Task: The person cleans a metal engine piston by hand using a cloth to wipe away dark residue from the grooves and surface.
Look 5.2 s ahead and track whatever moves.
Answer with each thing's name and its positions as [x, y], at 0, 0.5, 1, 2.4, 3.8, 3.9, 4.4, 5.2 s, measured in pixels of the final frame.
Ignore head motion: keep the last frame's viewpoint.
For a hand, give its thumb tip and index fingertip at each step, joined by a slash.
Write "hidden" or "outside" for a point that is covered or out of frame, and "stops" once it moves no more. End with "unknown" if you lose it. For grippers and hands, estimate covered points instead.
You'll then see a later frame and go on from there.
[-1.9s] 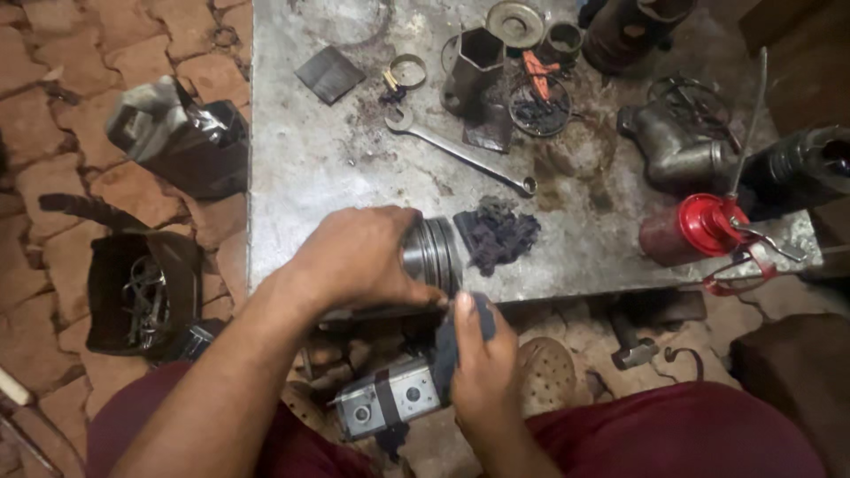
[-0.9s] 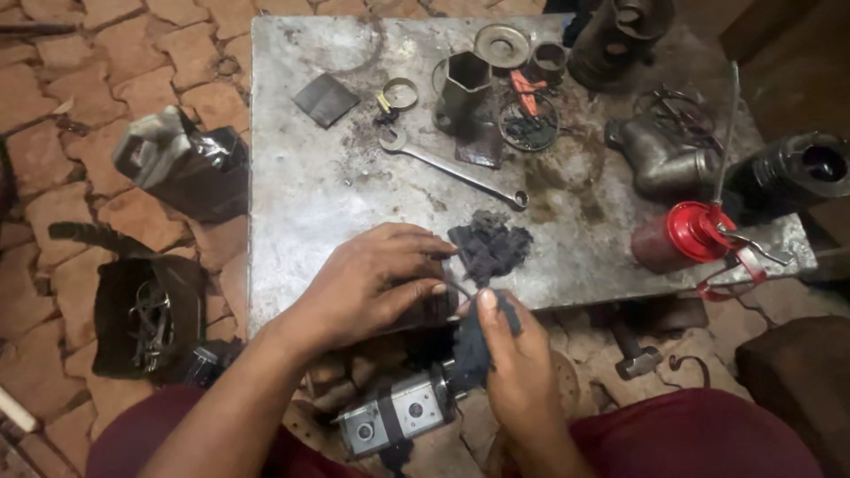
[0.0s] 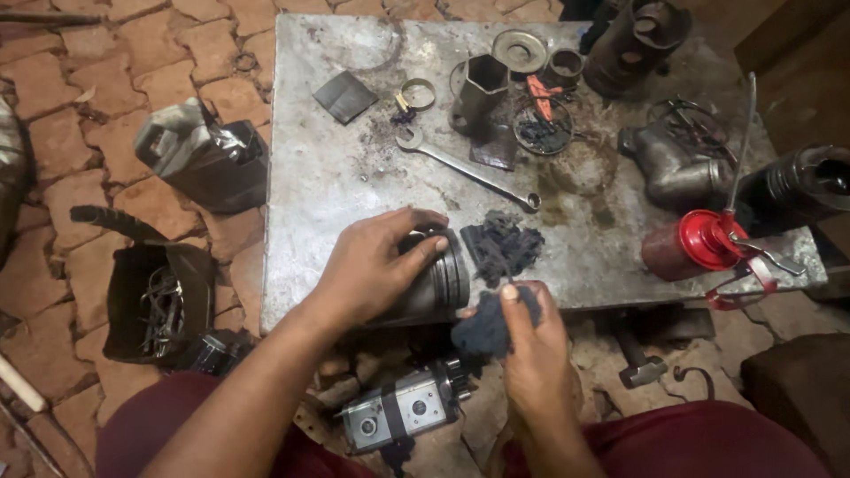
grooved metal engine piston: [428, 281] [429, 274] [432, 262] [428, 266] [437, 265] [437, 263] [437, 259] [440, 272]
dark blue cloth: [489, 325] [471, 341] [458, 332] [475, 300] [487, 313] [484, 304] [489, 311] [485, 312]
left hand: [445, 244]/[442, 223] [435, 226]/[404, 243] [443, 269]/[418, 216] [451, 295]/[406, 247] [459, 296]/[408, 256] [459, 294]/[409, 249] [460, 290]/[402, 254] [462, 310]/[417, 255]
right hand: [511, 292]/[495, 298] [492, 299]/[480, 326] [473, 298]/[474, 297] [464, 278]/[474, 257] [477, 299]/[489, 273] [474, 293]/[486, 268] stops

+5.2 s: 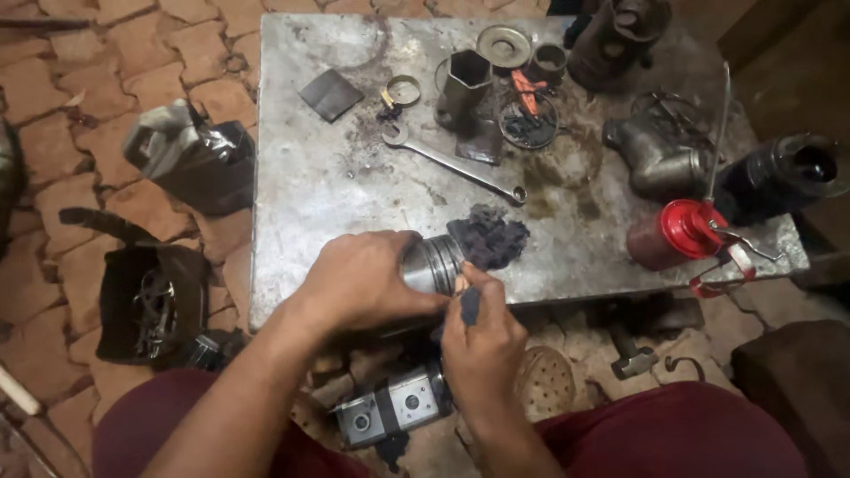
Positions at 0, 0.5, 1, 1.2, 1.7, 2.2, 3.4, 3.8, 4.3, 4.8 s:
grooved metal engine piston: [425, 268] [419, 282] [434, 268] [433, 262] [434, 274] [433, 261] [432, 254] [430, 255] [428, 251] [420, 241]
dark blue cloth: [469, 307] [455, 301] [488, 302] [479, 302] [480, 283] [486, 310] [484, 311] [477, 298] [476, 310] [466, 285]
left hand: [446, 305]/[403, 253] [409, 337]/[402, 239] [422, 316]/[412, 227] [423, 314]/[411, 229] [420, 329]/[421, 236] [426, 314]/[405, 223] [427, 301]/[407, 229] [424, 301]/[408, 227] [423, 295]/[400, 224] [415, 284]/[390, 215]
right hand: [459, 287]/[467, 266] [444, 285]/[454, 263] [473, 288]/[484, 270] [466, 285]/[477, 263] [468, 260]/[476, 249] [474, 284]/[483, 270] [473, 288]/[483, 268] [465, 274]/[473, 259] [465, 288]/[476, 269] [456, 265]/[468, 245]

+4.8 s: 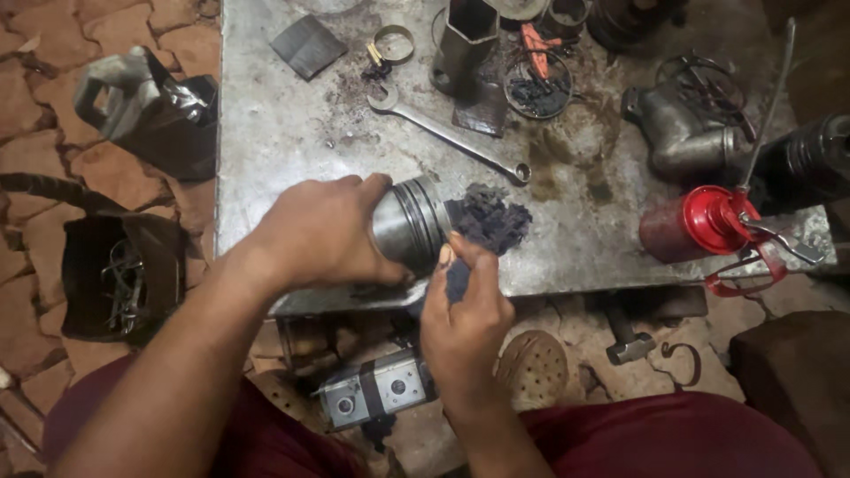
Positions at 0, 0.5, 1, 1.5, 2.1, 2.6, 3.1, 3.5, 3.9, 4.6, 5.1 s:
grooved metal engine piston: [404, 228] [411, 241] [410, 249] [416, 259] [415, 248] [407, 240] [416, 240] [408, 247] [413, 246] stops
dark blue cloth: [454, 283] [465, 295] [462, 272] [467, 253] [475, 326] [462, 273] [470, 305] [458, 282] [468, 311] stops
thin curved metal scraper: hidden hidden hidden hidden [463, 272] [462, 264] [460, 255] stops
left hand: [397, 279]/[370, 196] [401, 290]/[376, 215] [404, 305]/[385, 219] [407, 308]/[401, 221] [405, 299]/[380, 224] [407, 296]/[376, 211] [407, 294]/[385, 211] [402, 296]/[386, 218] [404, 293]/[380, 221] [405, 288]/[386, 216] [404, 288]/[388, 216]
right hand: [444, 260]/[458, 237] [454, 273]/[468, 256] [446, 260]/[458, 238] [449, 239]/[461, 225] [466, 298]/[477, 280] [447, 263]/[460, 241] [460, 282]/[475, 267] [449, 259]/[459, 246] [458, 285]/[470, 266] stops

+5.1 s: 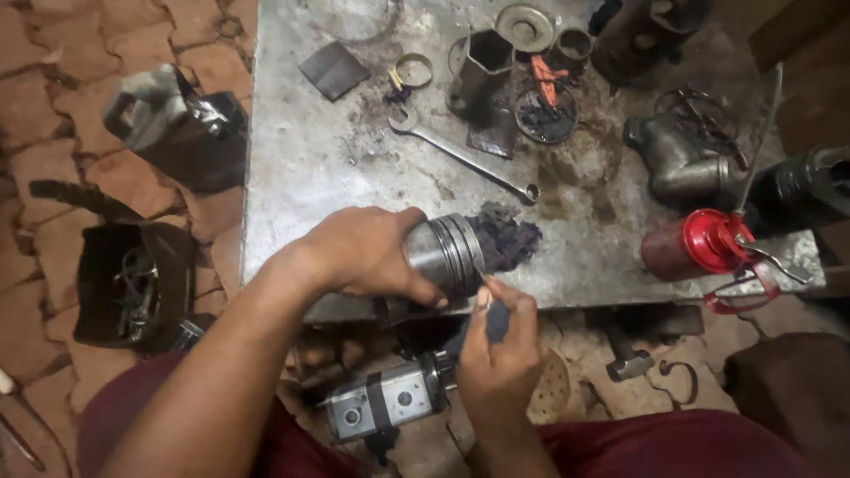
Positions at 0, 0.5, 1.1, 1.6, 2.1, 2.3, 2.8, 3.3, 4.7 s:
dark blue cloth: [491, 323] [486, 305] hidden hidden hidden hidden [483, 318] [472, 284] [471, 311]
left hand: [425, 301]/[406, 232] [428, 309]/[412, 240] [421, 295]/[405, 246] [426, 237]/[414, 208] [432, 258]/[425, 244] [419, 260]/[416, 250] [399, 267]/[407, 228] [403, 263]/[414, 225] [392, 269]/[398, 234]
right hand: [480, 297]/[493, 278] [475, 281]/[488, 265] [475, 220]/[488, 211] unknown

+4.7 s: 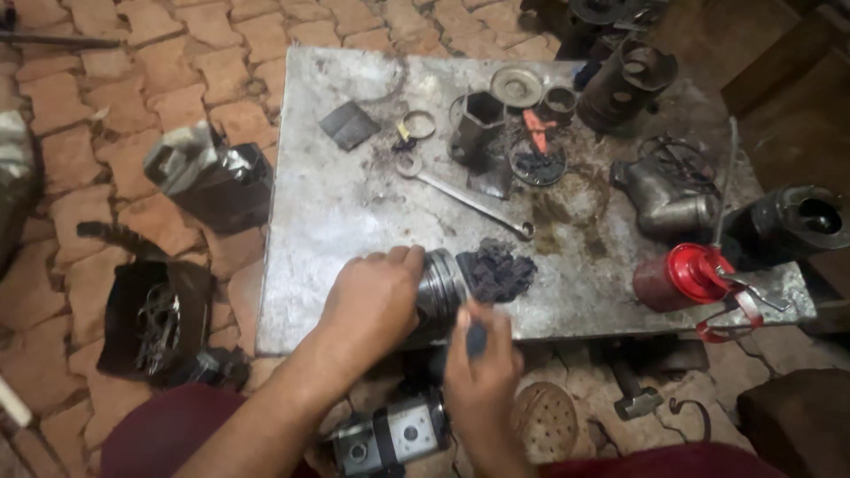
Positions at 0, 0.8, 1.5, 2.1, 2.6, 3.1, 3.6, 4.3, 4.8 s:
dark blue cloth: [474, 339] [467, 316] [472, 355] [474, 348] [470, 317] [459, 296] [485, 352] [460, 351] [458, 346]
right hand: [461, 316]/[470, 301] [458, 306]/[466, 292] [464, 335]/[476, 318] [465, 326]/[477, 313] [458, 302]/[470, 289] [452, 289]/[461, 279] [478, 321]/[485, 309] [475, 316]/[462, 339] [469, 308]/[461, 336]

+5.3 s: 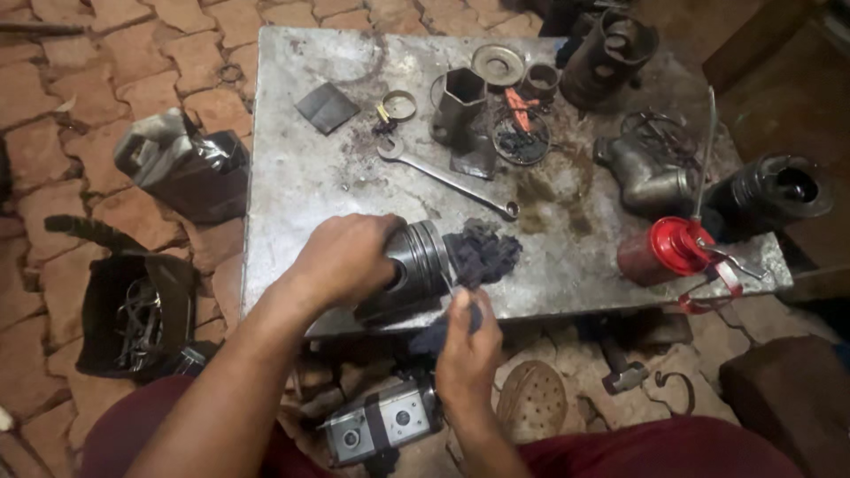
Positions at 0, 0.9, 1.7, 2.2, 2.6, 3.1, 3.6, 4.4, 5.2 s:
dark blue cloth: [441, 329] [432, 312] [494, 267] [468, 251] [449, 286] [448, 300] [443, 311] [427, 319] [495, 275]
thin curved metal scraper: [449, 281] [448, 262] hidden hidden hidden hidden [443, 270] [446, 285] hidden
left hand: [383, 261]/[392, 239] [382, 255]/[393, 233] [377, 252]/[383, 237] [381, 255]/[382, 239] [381, 256]/[384, 240] [380, 251]/[381, 236] [372, 247]/[380, 235] [376, 253]/[390, 234] [387, 261]/[403, 209]
right hand: [464, 296]/[452, 312] [461, 271]/[457, 277] [533, 211]/[505, 211] [492, 199]/[503, 180] [503, 234]/[476, 270] [486, 257]/[463, 280] [447, 280]/[447, 286] [433, 307]/[444, 305] [490, 264]/[498, 241]

